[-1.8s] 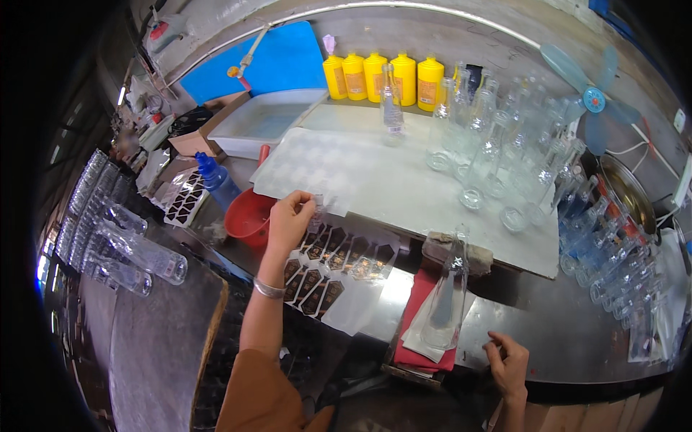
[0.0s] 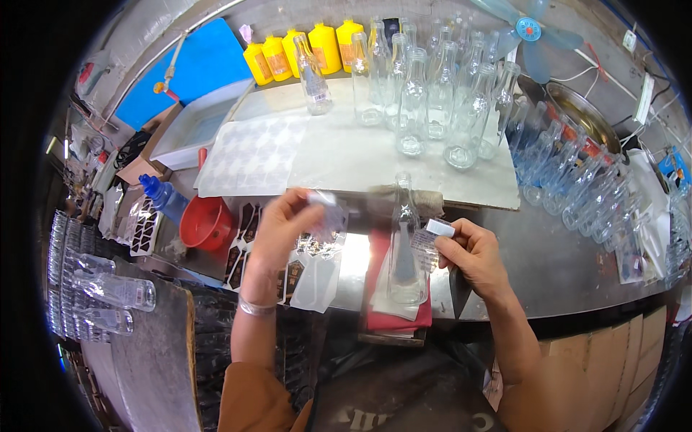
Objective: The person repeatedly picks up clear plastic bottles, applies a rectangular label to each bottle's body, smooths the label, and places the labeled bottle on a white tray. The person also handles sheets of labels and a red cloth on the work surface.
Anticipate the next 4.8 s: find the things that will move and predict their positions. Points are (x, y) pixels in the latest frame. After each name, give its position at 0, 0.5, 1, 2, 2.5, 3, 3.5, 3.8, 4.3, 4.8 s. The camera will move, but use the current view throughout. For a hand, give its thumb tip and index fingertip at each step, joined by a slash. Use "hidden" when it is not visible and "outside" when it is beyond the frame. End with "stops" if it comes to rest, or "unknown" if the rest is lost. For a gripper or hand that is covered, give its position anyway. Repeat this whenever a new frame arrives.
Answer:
black squeegee card: (458, 289) (458, 289) (458, 289) (458, 289) (448, 296) (438, 266) (419, 243) (425, 239) (434, 233) (443, 228)
clear barcode label: (432, 240) (418, 211) (401, 254) (402, 254) (405, 259) (404, 260) (405, 262) (413, 259) (405, 261) (396, 263)
clear barcode label: (328, 214) (271, 170) (262, 173) stops
left hand: (321, 209)/(322, 200) (269, 174)/(264, 167) (398, 266)/(402, 233) (398, 269)/(399, 236) (401, 273)/(401, 239) (402, 275)/(403, 241) (408, 293)/(386, 240) (405, 305)/(378, 255) (403, 306)/(358, 254) (390, 306)/(365, 253)
right hand: (434, 239)/(432, 237) (436, 231)/(428, 218) (420, 295)/(422, 264) (416, 267)/(420, 244) (438, 249)/(429, 247) (439, 263)/(436, 243) (427, 237)/(416, 216) (398, 323)/(386, 311) (404, 268)/(399, 259) (433, 235)/(433, 222)

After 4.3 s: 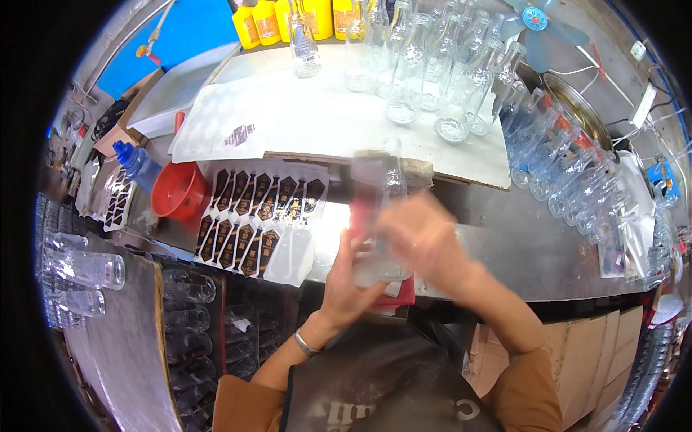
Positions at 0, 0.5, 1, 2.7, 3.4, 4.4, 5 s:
clear glass bottle: (384, 221) (383, 223) (384, 222) (298, 59) (304, 51) stops
clear glass bottle: (359, 52) (359, 52) (359, 52) (359, 52) (339, 55) (387, 220) (391, 220)
black squeegee card: (430, 203) (440, 198) (415, 225) (444, 255) (448, 273) hidden hidden
clear barcode label: (386, 235) (377, 236) (381, 240) (303, 71) hidden (308, 67) (308, 67)
left hand: (384, 282)/(339, 224) (371, 282)/(346, 224) (377, 283)/(350, 225) (299, 20)/(290, 14) (336, 25)/(326, 20) (377, 253)/(367, 213) (313, 226)/(294, 197)
right hand: (389, 241)/(385, 230) (421, 208)/(422, 193) (405, 224)/(401, 203) (446, 257)/(444, 248) (447, 266)/(443, 254) (401, 259)/(408, 228) (431, 262)/(426, 246)

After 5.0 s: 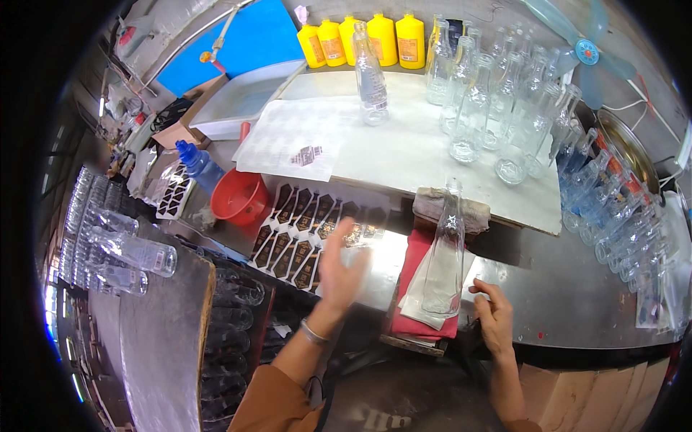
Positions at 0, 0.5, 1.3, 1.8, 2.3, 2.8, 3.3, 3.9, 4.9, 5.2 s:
black tie-shaped label: (330, 221) (330, 221) (364, 259) (442, 265) (440, 271) (440, 272) stops
left hand: (369, 253)/(354, 224) (368, 279)/(355, 251) (362, 261)/(369, 259) (441, 292)/(446, 281) (442, 268)/(449, 233) (440, 269)/(447, 232) (429, 286)/(422, 246) (432, 285)/(427, 247) (440, 267)/(444, 230) (440, 267)/(447, 230)
right hand: (476, 299)/(474, 283) (479, 304)/(474, 294) (478, 309)/(477, 299) (438, 321)/(456, 286) (449, 278)/(459, 248) (448, 279)/(458, 250) (451, 288)/(460, 261) stops

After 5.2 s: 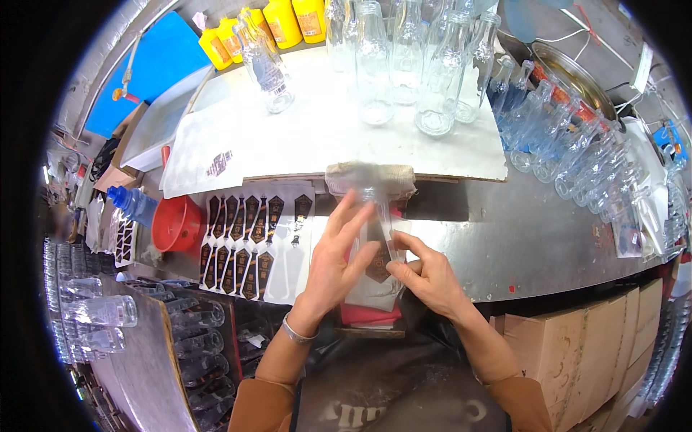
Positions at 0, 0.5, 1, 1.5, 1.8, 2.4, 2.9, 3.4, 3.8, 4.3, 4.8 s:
black squeegee card: hidden (437, 259) (378, 177) (386, 193) (391, 202) (408, 249) (403, 243) (406, 252) (392, 209) (395, 226) (397, 243)
left hand: (374, 245)/(371, 204) (374, 247)/(369, 204) (378, 249)/(348, 190) (376, 249)/(336, 190) (336, 229)/(333, 198) (360, 196)/(378, 206) (356, 195)/(382, 204) (361, 190)/(381, 206) (360, 265)/(343, 214) (378, 297)/(341, 237) (380, 296)/(342, 240)
right hand: (390, 267)/(394, 236) (431, 230)/(418, 227) (400, 178)/(390, 153) (383, 206)/(363, 193) (409, 203)/(405, 180) (383, 196)/(387, 221) (369, 192)/(387, 223) (376, 201)/(384, 226) (405, 200)/(397, 175) (373, 317)/(364, 309) (389, 276)/(376, 263)

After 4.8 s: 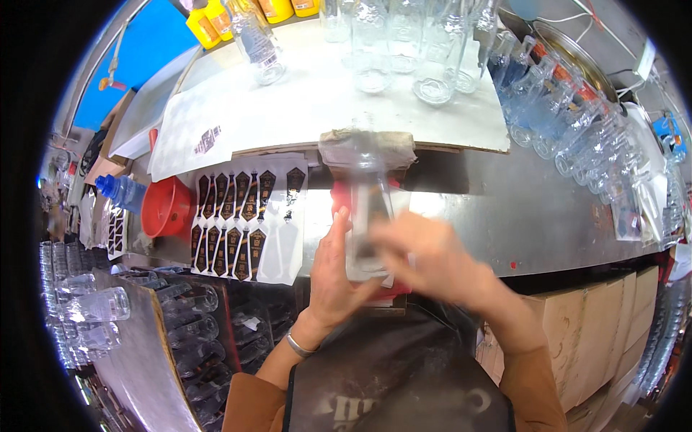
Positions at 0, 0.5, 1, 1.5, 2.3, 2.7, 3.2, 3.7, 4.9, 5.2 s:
clear glass bottle: (368, 207) (369, 203) (373, 209) (373, 209) (379, 202) (382, 199) (374, 197) (373, 201) stops
black squeegee card: (399, 208) (399, 227) (384, 168) (377, 162) hidden hidden hidden hidden hidden (440, 212)
clear barcode label: (206, 139) (206, 139) (206, 139) (206, 139) (206, 139) (214, 137) (240, 161) (373, 219) stops
left hand: (379, 271)/(339, 211) (374, 272)/(344, 210) (374, 273)/(359, 216) (383, 270)/(335, 212) (373, 263)/(343, 207) (241, 147)/(217, 136) (240, 164)/(241, 159) (368, 255)/(377, 240) (368, 231)/(366, 189) (370, 230)/(367, 190)
right hand: (390, 249)/(377, 235) (414, 254)/(409, 240) (401, 166)/(398, 140) (382, 199)/(380, 184) (404, 263)/(409, 236) (415, 259)/(420, 234) (392, 264)/(402, 220) (388, 266)/(398, 222) (390, 220)/(390, 199) (455, 181)/(440, 187)

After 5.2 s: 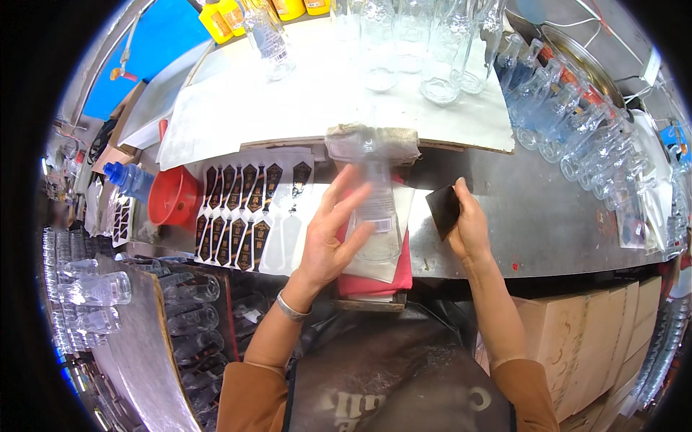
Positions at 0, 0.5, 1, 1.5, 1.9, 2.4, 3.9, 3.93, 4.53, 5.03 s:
clear glass bottle: (373, 198) (375, 198) (376, 198) (378, 196) (380, 198) (369, 203) (271, 52) stops
clear glass bottle: (378, 43) (378, 43) (378, 43) (378, 43) (378, 43) (378, 43) (378, 43) (378, 43) (378, 49) (379, 194)
black squeegee card: (442, 211) (414, 214) (419, 163) (412, 153) (405, 145) (409, 278) (424, 253) (423, 253) (447, 250) hidden
clear barcode label: (376, 211) (378, 210) (380, 209) (381, 211) (383, 213) (368, 218) (276, 69) stops
right hand: (457, 180)/(442, 186) (422, 208)/(418, 190) (417, 184)/(414, 165) (365, 228)/(356, 217) (391, 178)/(389, 165) (403, 265)/(393, 249) (431, 257)/(429, 242) (431, 257)/(428, 243) (459, 241)/(448, 227) (392, 238)/(402, 201)

